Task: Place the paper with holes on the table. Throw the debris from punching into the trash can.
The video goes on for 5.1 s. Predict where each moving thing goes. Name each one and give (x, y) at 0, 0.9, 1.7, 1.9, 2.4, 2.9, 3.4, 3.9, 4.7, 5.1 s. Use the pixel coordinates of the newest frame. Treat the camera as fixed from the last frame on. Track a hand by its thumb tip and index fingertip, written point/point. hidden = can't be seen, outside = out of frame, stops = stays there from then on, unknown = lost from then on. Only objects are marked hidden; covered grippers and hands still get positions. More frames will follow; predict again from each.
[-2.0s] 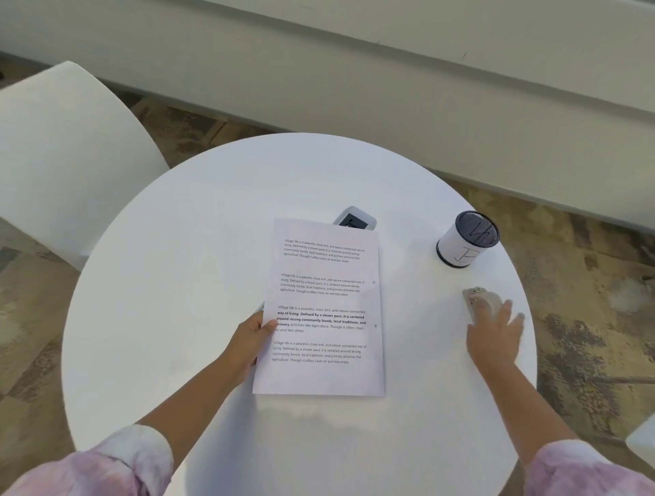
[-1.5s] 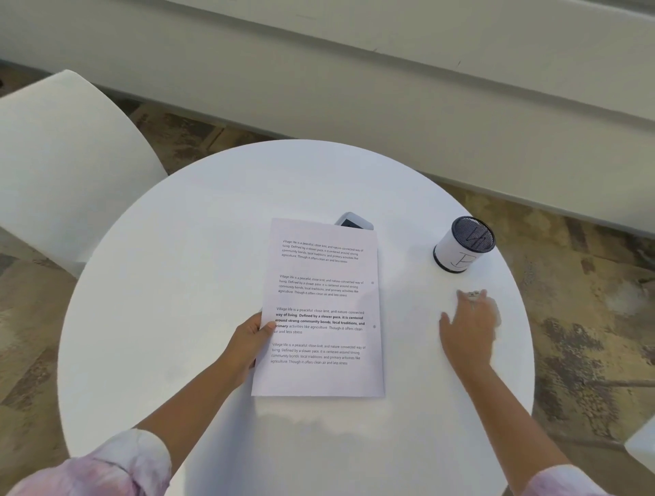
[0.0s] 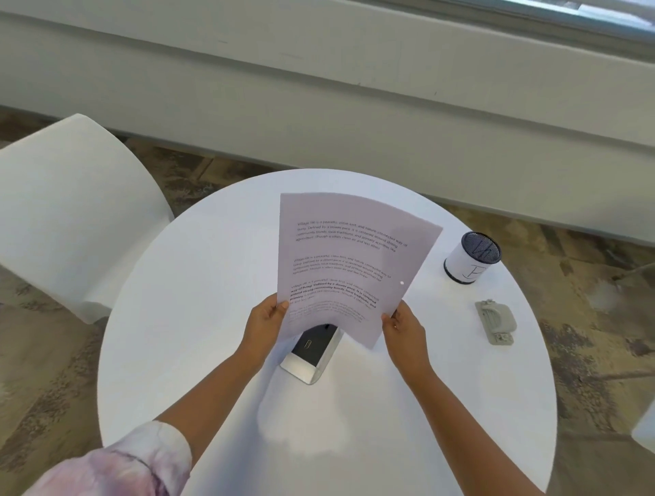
printed white paper sheets: (346, 268) (286, 268) (260, 234) (257, 232) stops
left hand: (289, 299)/(298, 289) (217, 295)/(225, 284) (193, 255)/(196, 245) (191, 251)/(193, 243) (193, 254)/(179, 240) (263, 270)/(259, 243) (319, 296)/(305, 252) (358, 328)/(342, 284) (378, 379)/(346, 355) (373, 397)/(362, 331)
right hand: (388, 314)/(379, 304) (319, 298)/(318, 293) (285, 260)/(290, 253) (283, 260)/(288, 254) (288, 268)/(292, 266) (332, 271)/(356, 250) (387, 318)/(413, 306) (445, 365)/(465, 345) (453, 352)/(446, 326) (449, 330)/(442, 316)

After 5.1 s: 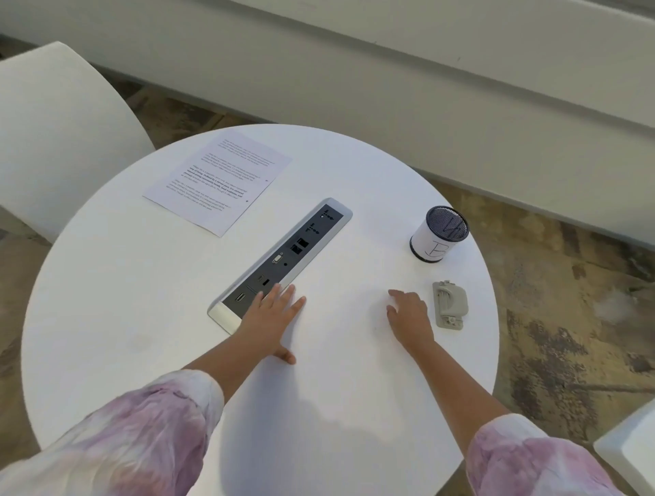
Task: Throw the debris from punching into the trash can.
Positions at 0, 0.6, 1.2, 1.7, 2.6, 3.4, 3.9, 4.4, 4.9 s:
right hand: (393, 305)/(392, 290) (383, 296)/(388, 291) (388, 293)/(385, 295) (385, 300)/(386, 296) (390, 294)/(393, 307) (387, 302)/(383, 301) (390, 300)/(388, 303) (390, 298)/(390, 305) (401, 257)/(405, 255)

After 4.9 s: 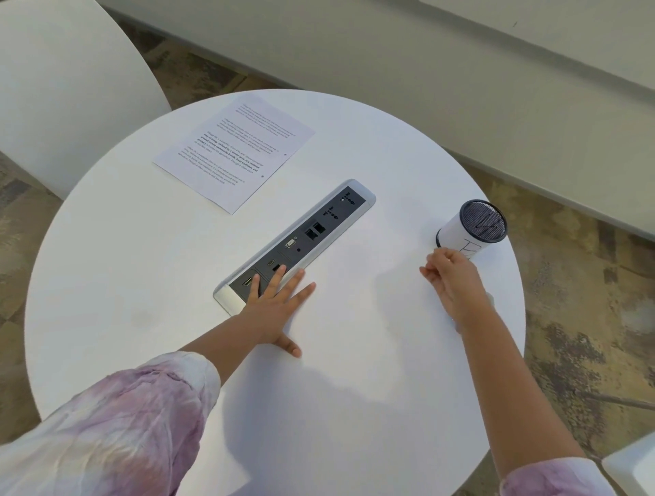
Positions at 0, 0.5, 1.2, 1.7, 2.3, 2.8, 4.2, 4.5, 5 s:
tiny white paper punch debris: hidden hidden hidden hidden hidden hidden (409, 276) (477, 227) hidden
right hand: (427, 256)/(432, 255) (485, 219)/(490, 221) (471, 217)/(482, 216) (408, 325)/(402, 320) (390, 327)/(393, 322) (395, 327)/(393, 333) (425, 275)/(409, 274) (499, 228)/(477, 226) (519, 202)/(496, 216)

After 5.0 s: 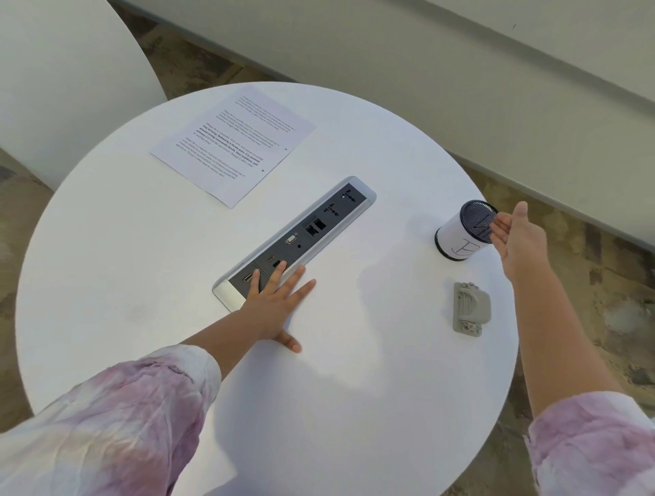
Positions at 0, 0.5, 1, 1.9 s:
right hand: (520, 204)/(496, 217) (436, 260)/(430, 252) (364, 338)/(384, 306) (393, 322)/(405, 305)

